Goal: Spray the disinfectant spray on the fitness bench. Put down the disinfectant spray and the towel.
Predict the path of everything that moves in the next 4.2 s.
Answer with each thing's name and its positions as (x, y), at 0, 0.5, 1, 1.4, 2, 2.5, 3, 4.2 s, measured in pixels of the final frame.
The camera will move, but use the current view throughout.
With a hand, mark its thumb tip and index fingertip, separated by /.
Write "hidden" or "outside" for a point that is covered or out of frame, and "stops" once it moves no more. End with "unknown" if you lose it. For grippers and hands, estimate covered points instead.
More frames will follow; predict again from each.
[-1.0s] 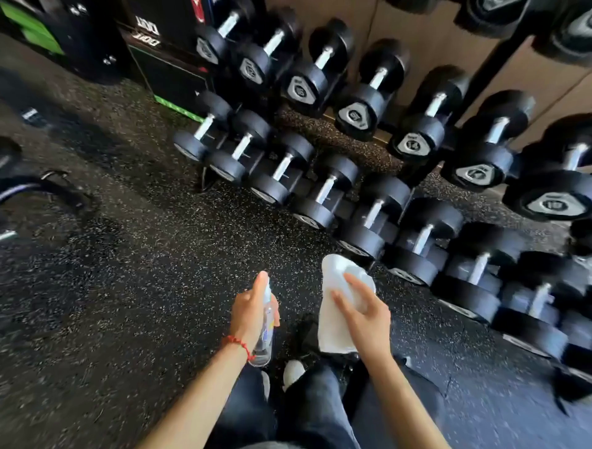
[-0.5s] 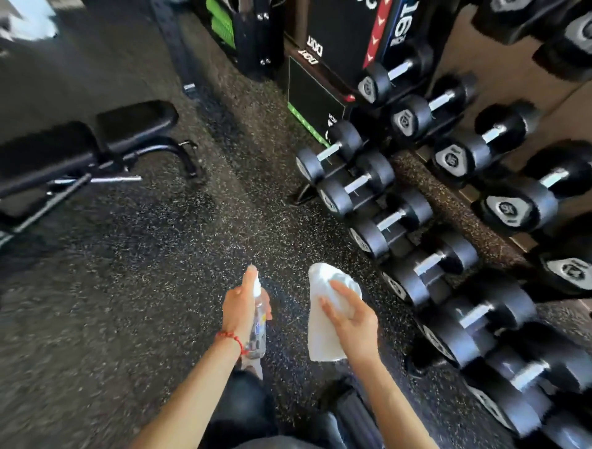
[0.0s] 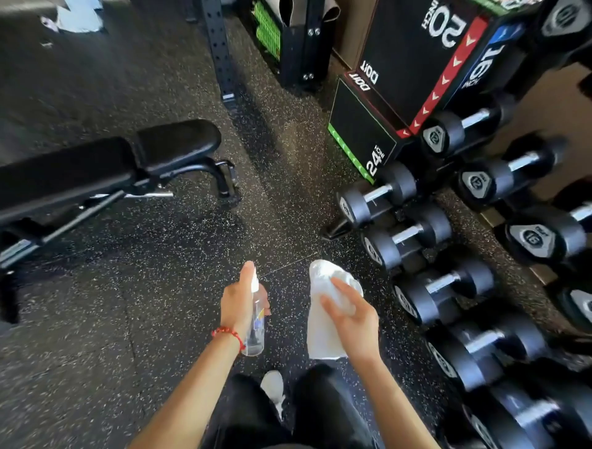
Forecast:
clear disinfectant spray bottle: (255, 319) (269, 187) (265, 98) (264, 46) outside outside outside outside
folded white towel: (329, 309) (326, 175) (307, 93) (301, 45) outside outside outside outside
left hand: (253, 261)/(261, 294) (268, 141)/(275, 178) (262, 69)/(270, 90) (266, 21)/(271, 41) outside outside outside outside
right hand: (321, 295)/(330, 278) (320, 164)/(327, 156) (302, 84)/(307, 80) (298, 37)/(304, 36) outside outside outside outside

